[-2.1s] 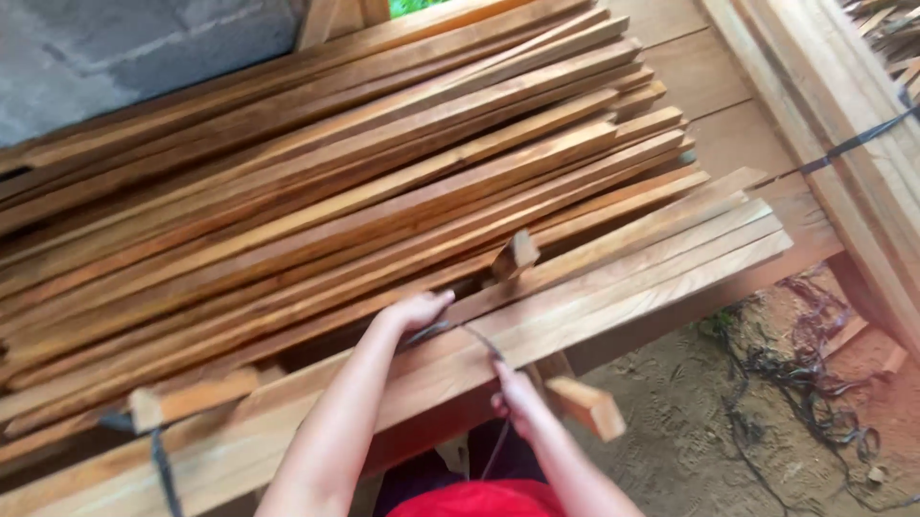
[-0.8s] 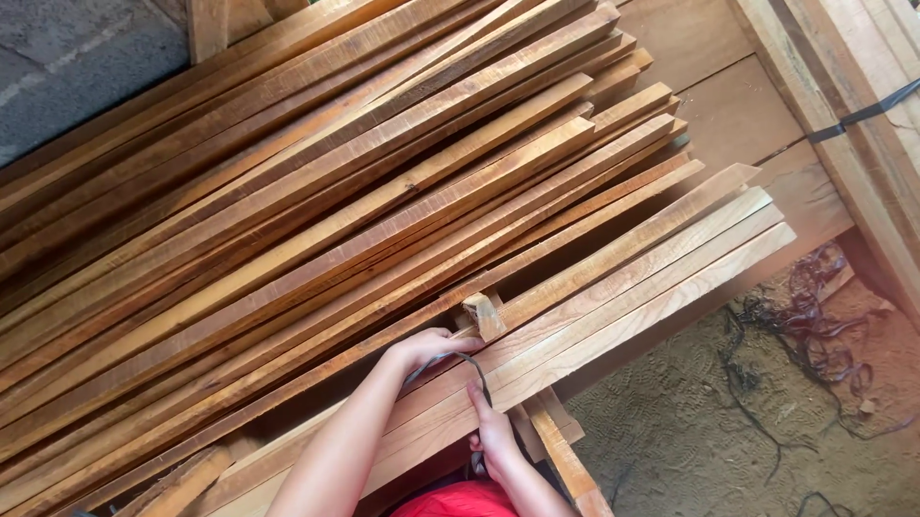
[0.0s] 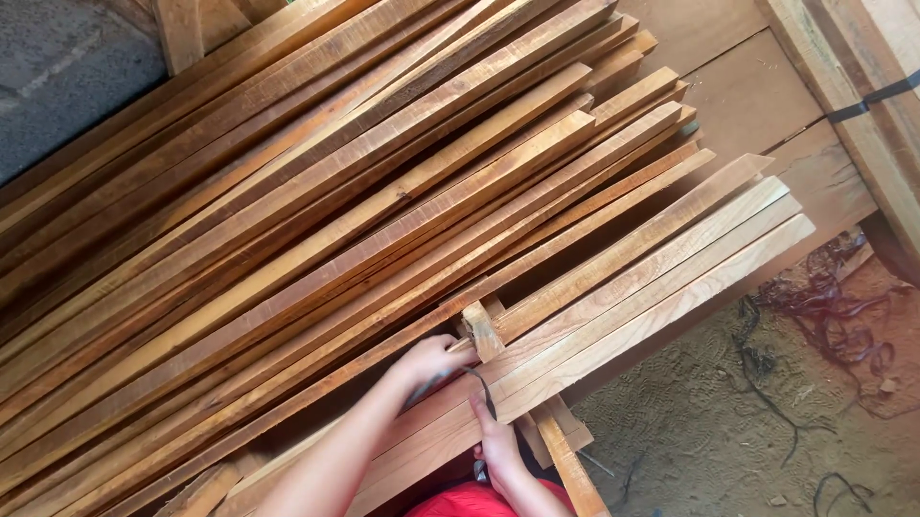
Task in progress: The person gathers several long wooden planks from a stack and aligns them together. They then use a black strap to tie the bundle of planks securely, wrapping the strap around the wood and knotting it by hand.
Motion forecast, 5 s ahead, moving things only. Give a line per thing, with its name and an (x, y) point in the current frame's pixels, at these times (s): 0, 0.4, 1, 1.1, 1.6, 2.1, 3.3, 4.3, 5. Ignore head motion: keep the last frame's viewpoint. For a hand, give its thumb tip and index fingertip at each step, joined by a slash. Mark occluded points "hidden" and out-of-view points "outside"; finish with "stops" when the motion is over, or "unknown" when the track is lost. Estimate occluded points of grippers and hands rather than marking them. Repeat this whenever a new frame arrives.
bundle of pale wooden planks: (446, 409) (446, 404) (443, 405) (442, 408) (431, 414) (425, 427) (406, 431) (379, 487) (409, 409)
black strap: (482, 385) (494, 417) (487, 409) (489, 411) (489, 405) (469, 393) (465, 394) (432, 471) (526, 417)
left hand: (478, 356)/(460, 357) (494, 419)/(450, 344) (483, 408)/(460, 349) (482, 420)/(460, 352) (476, 407)/(459, 353) (454, 376)/(431, 373) (425, 396)/(417, 357) (414, 440)/(447, 438) (400, 351)/(393, 359)
right hand: (474, 398)/(473, 410) (480, 400)/(472, 397) (483, 397)/(470, 403) (482, 393)/(471, 424) (486, 403)/(474, 401) (486, 401)/(478, 418) (482, 402)/(481, 438) (447, 497)/(439, 474) (471, 424)/(465, 423)

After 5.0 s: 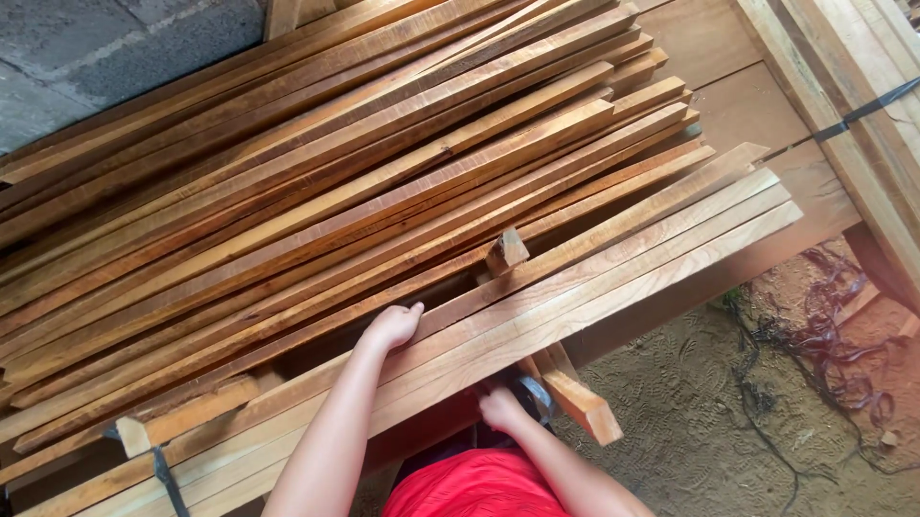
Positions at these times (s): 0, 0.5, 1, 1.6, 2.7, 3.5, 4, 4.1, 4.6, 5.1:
black strap: (529, 391) (526, 397) (475, 395) (477, 401) (472, 383) (473, 358) (465, 330) (465, 330) (483, 351) (497, 314)
left hand: (421, 305)/(411, 317) (447, 312)/(450, 319) (443, 288)/(441, 295) (448, 259)/(450, 272) (430, 285)/(440, 294) (459, 316)/(472, 336) (458, 302)/(467, 322) (455, 299)/(466, 316) (440, 270)/(455, 284) (437, 286)/(443, 310)
right hand: (476, 393)/(470, 393) (468, 385)/(465, 397) (477, 403)/(483, 418) (478, 411)/(485, 417) (497, 430)/(496, 435) (459, 267)/(450, 279) (466, 354)/(463, 346) (474, 356)/(466, 352) (491, 378)/(485, 378) (484, 328)/(471, 334)

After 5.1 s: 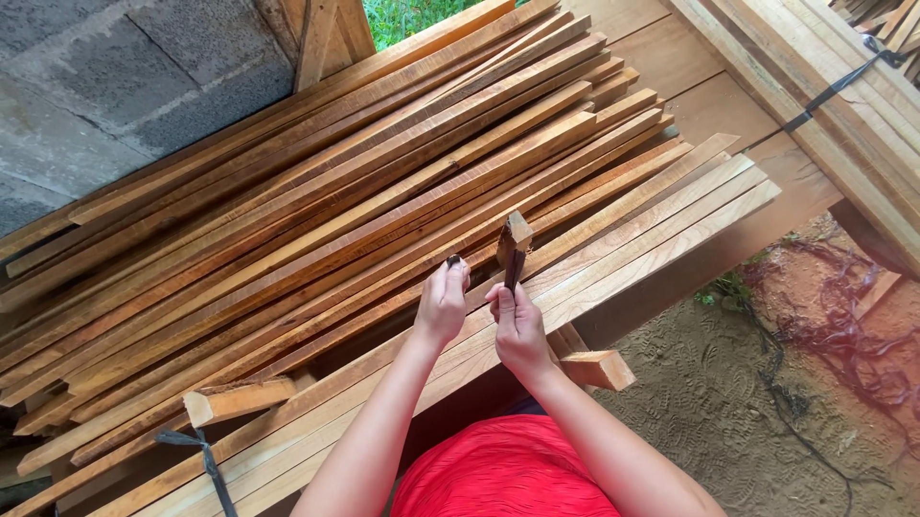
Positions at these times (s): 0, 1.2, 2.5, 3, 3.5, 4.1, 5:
black strap: (510, 280) (500, 280) (509, 289) (481, 286) (468, 291) (469, 305) (465, 298)
left hand: (455, 262)/(462, 285) (487, 281)/(495, 299) (477, 273)/(487, 273) (481, 302)/(482, 323) (473, 296)/(477, 311) (514, 312)/(509, 321) (474, 302)/(479, 315)
right hand: (500, 291)/(489, 300) (498, 292)/(485, 289) (511, 306)/(503, 319) (478, 271)/(469, 279) (486, 306)/(479, 303) (464, 330)/(469, 328) (475, 306)/(470, 308)

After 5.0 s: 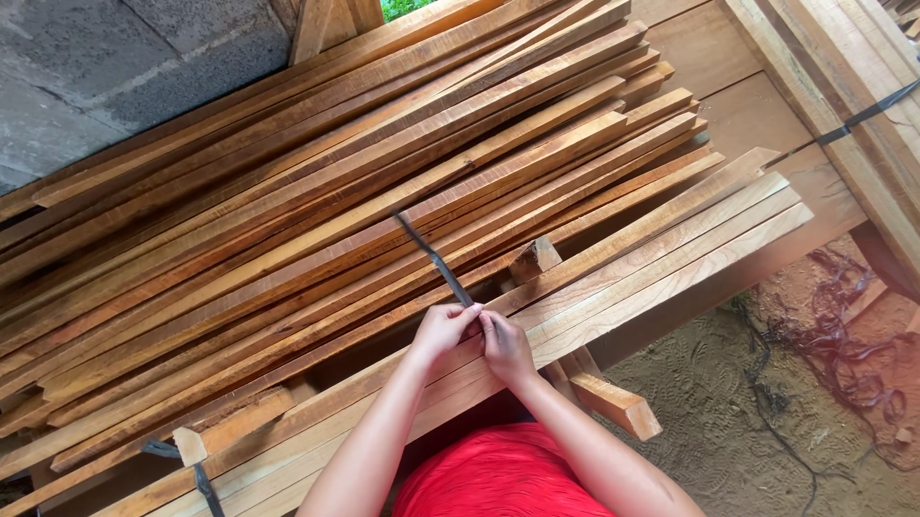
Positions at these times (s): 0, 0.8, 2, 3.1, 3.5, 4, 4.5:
left hand: (478, 307)/(481, 319) (472, 312)/(480, 300) (485, 315)/(493, 313) (472, 289)/(465, 287) (470, 299)/(483, 304) (479, 309)/(480, 299) (481, 301)/(482, 298)
right hand: (481, 317)/(475, 317) (476, 298)/(472, 315) (484, 262)/(474, 265) (487, 307)/(480, 309) (491, 306)/(483, 314) (489, 300)/(479, 311) (487, 316)/(490, 297)

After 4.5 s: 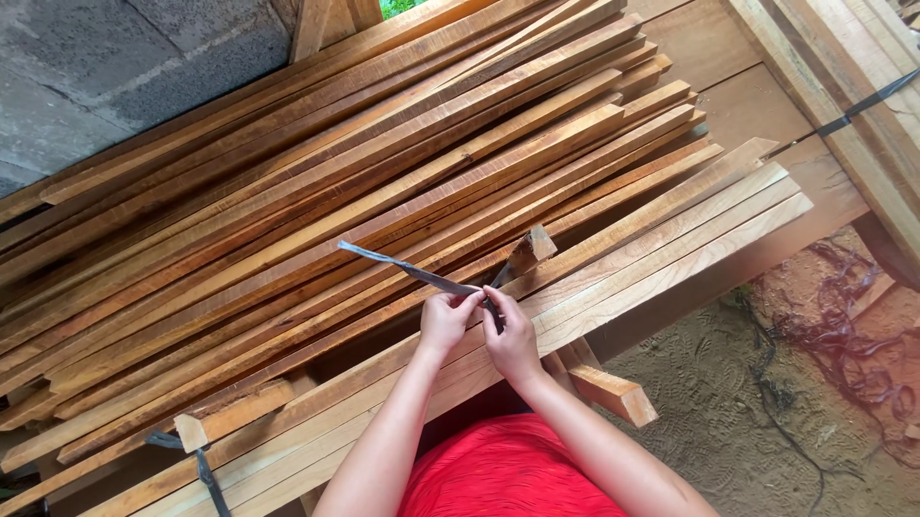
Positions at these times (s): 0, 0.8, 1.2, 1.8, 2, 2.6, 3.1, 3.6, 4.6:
bundle of pale wooden planks: (453, 356) (453, 356) (453, 356) (453, 356) (453, 356) (460, 365) (470, 361) (474, 359) (476, 348)
black strap: (474, 293) (479, 293) (487, 285) (483, 303) (477, 307) (485, 315) (484, 314) (475, 308) (478, 304)
left hand: (479, 295)/(481, 292) (486, 290)/(484, 300) (488, 274)/(492, 284) (474, 275)/(477, 289) (469, 279)/(474, 294) (488, 300)/(483, 312) (484, 298)/(486, 308) (465, 278)/(473, 296) (472, 285)/(481, 305)
right hand: (484, 309)/(487, 289) (487, 315)/(481, 312) (497, 296)/(493, 277) (511, 349)/(504, 346) (507, 359)/(505, 351) (510, 355)/(503, 352) (510, 356)/(505, 358) (490, 340)/(488, 335) (497, 316)/(492, 305)

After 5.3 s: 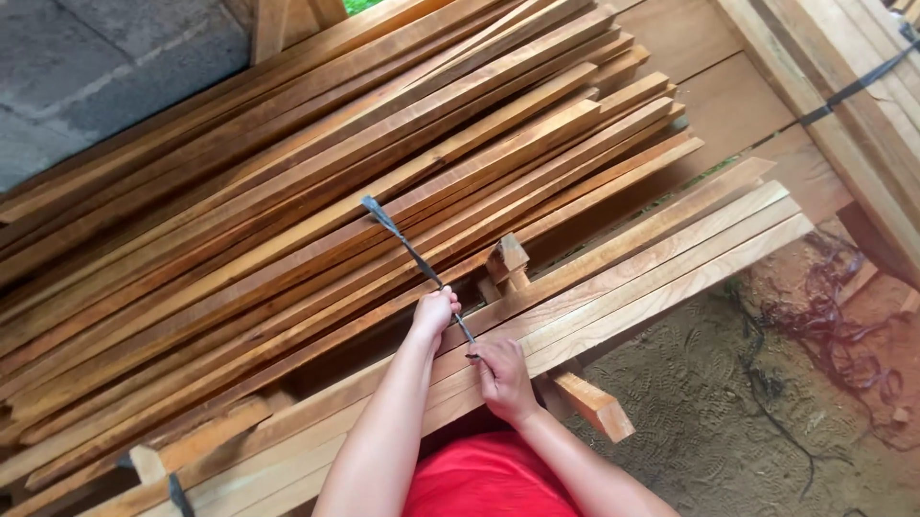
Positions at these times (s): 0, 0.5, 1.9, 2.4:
bundle of pale wooden planks: (443, 379) (449, 361) (454, 389) (448, 374)
left hand: (449, 286)/(457, 299) (467, 361)/(442, 318) (468, 314)/(466, 315) (452, 281)/(456, 298)

